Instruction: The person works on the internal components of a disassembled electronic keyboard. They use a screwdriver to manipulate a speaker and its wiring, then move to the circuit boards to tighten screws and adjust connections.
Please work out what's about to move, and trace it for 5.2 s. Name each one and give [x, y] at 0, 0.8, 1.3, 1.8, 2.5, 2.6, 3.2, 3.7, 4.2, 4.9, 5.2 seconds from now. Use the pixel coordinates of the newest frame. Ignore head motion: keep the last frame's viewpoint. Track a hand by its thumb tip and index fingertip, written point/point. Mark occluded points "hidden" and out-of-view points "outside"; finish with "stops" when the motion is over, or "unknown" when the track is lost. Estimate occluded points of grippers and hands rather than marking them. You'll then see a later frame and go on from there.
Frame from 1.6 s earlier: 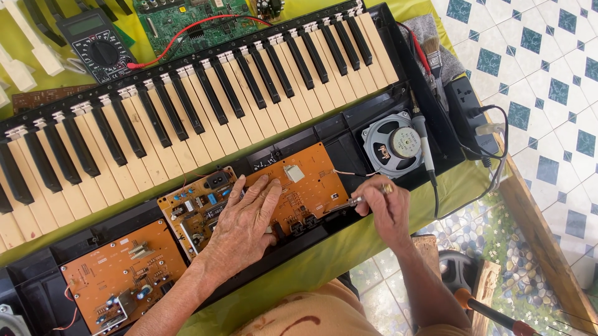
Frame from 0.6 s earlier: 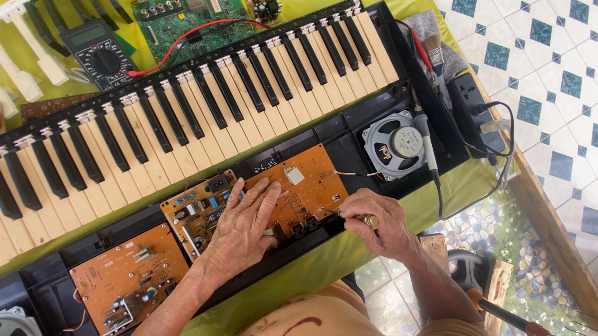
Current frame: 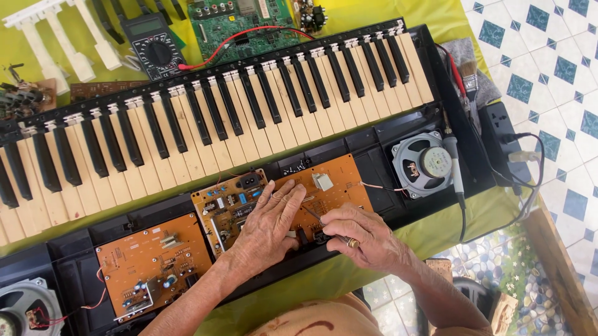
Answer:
small tester screwdriver with brass cap: [330, 226] [322, 238] [325, 236] [357, 208] [328, 175] [329, 175] [333, 154] [332, 160] [338, 169] [322, 249] [323, 253]
left hand: [295, 245]/[304, 189] [294, 237]/[300, 192] [291, 231]/[298, 195] [284, 235]/[308, 206] [302, 242]/[311, 207] [303, 241]/[309, 207] [304, 239]/[309, 207] [303, 237]/[310, 206] [294, 240]/[309, 206] [287, 226]/[298, 206] [292, 222]/[299, 204]
right hand: [327, 242]/[325, 231] [316, 268]/[320, 252] [324, 253]/[324, 239] [361, 209]/[360, 211] [323, 174]/[322, 175] [322, 175]/[320, 175] [330, 157]/[329, 155] [330, 163]/[328, 164] [336, 175]/[334, 170] [318, 262]/[316, 251] [317, 269]/[317, 256]

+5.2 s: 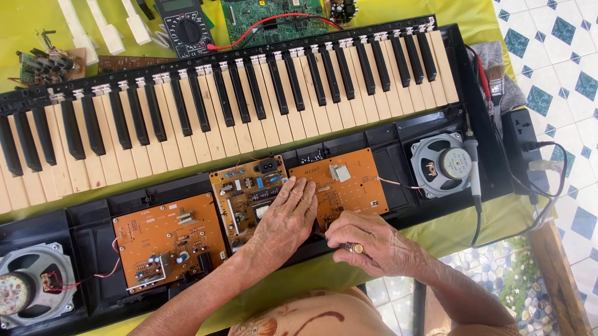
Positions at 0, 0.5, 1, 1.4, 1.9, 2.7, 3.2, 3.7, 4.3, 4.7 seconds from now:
small tester screwdriver with brass cap: [340, 243] [341, 237] [333, 250] [341, 238] [317, 244] [328, 230] [343, 233] [410, 188] [400, 190] [392, 194]
left hand: [307, 211]/[315, 194] [307, 216]/[314, 199] [309, 216]/[314, 199] [301, 215]/[312, 197] [294, 213]/[308, 201] [297, 226]/[310, 200] [297, 227]/[310, 199] [300, 232]/[311, 201] [306, 225]/[315, 198] [306, 225]/[316, 198]
right hand: [334, 257]/[333, 245] [331, 247]/[328, 241] [321, 267]/[321, 257] [338, 247]/[338, 239] [301, 260]/[309, 242] [321, 240]/[324, 229] [336, 245]/[339, 233] [408, 191]/[414, 187] [401, 192]/[402, 188] [383, 198]/[391, 191]

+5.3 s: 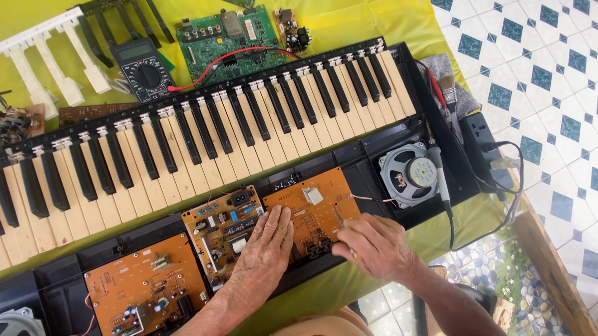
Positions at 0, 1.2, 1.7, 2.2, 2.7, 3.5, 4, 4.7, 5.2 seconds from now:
small tester screwdriver with brass cap: [344, 231] [301, 210] [279, 202] [270, 188] [278, 200] [287, 174] [283, 190] [281, 203] [293, 214]
left hand: [280, 249]/[294, 223] [292, 254]/[296, 228] [287, 250]/[295, 228] [293, 251]/[297, 229] [292, 251]/[297, 229] [293, 253]/[298, 230] [291, 252]/[297, 230] [283, 250]/[294, 227] [270, 251]/[292, 228]
right hand: [334, 250]/[341, 235] [295, 223]/[299, 209] [273, 211]/[275, 203] [260, 191]/[266, 185] [268, 204]/[273, 199] [291, 159]/[290, 163] [276, 193]/[282, 189] [275, 207]/[282, 205] [283, 226]/[289, 214]

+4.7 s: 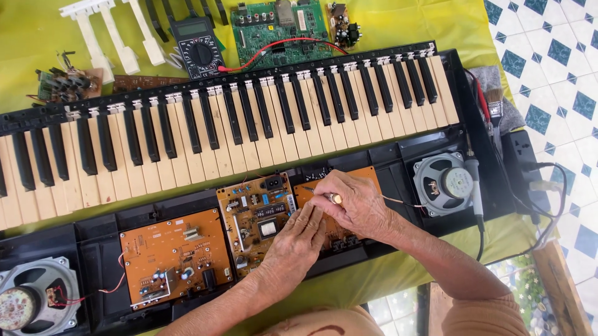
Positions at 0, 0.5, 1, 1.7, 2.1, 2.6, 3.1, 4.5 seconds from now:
small tester screwdriver with brass cap: [320, 193] [332, 204] [348, 231] [347, 253] [425, 209] [409, 212] [377, 234] [420, 241]
left hand: [309, 240]/[323, 220] [297, 239]/[322, 220] [307, 239]/[298, 226] [307, 248]/[304, 220] [308, 241]/[302, 217] [309, 248]/[303, 217] [308, 247]/[307, 218] [304, 239]/[322, 222]
right hand: [314, 196]/[321, 195] [320, 216]/[330, 204] [339, 238]/[340, 230] [338, 262]/[341, 255] [425, 207]/[430, 204] [418, 213]/[411, 207] [362, 245]/[372, 232] [423, 246]/[422, 252]

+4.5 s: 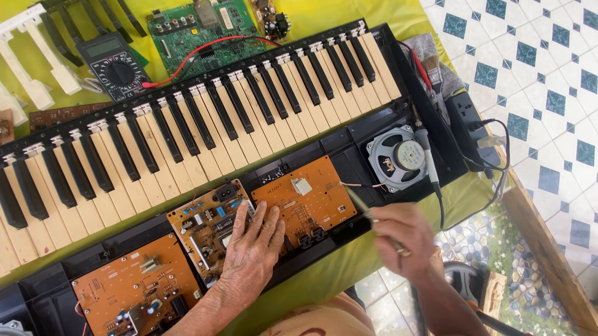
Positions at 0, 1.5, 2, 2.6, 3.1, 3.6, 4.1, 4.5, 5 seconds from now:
small tester screwdriver with brass cap: [376, 220] [377, 183] [375, 181] [379, 186] stops
left hand: [269, 242]/[283, 221] [273, 237]/[278, 226] [269, 238]/[277, 226] [274, 240]/[274, 222] [256, 203]/[263, 184] [265, 192]/[261, 184] [263, 195]/[262, 183] [261, 196]/[261, 185] [251, 200]/[260, 183]
right hand: [379, 224]/[378, 231] [341, 183]/[347, 177] [343, 186]/[349, 178] [345, 187]/[349, 182] [344, 186]/[349, 185] stops

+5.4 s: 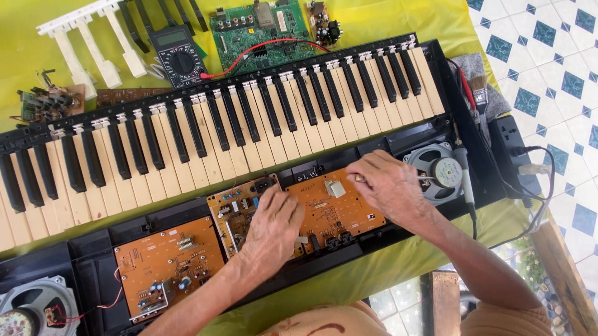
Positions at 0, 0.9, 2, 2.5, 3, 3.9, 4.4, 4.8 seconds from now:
small tester screwdriver with brass cap: [394, 177] [339, 166] [334, 198] [334, 197] [320, 197] [329, 199] [327, 171] [342, 174]
left hand: [289, 218]/[299, 209] [291, 233]/[299, 215] [296, 207]/[302, 203] [298, 203]/[307, 205] [284, 197]/[293, 198] [286, 203]/[291, 206] [279, 209]/[283, 214] [277, 200]/[280, 202]
right hand: [352, 172]/[353, 173] [307, 169]/[309, 174] [319, 199]/[328, 211] [311, 196]/[318, 203] [297, 189]/[293, 185] [301, 200]/[306, 199] [309, 177]/[314, 172] [304, 174]/[304, 171]

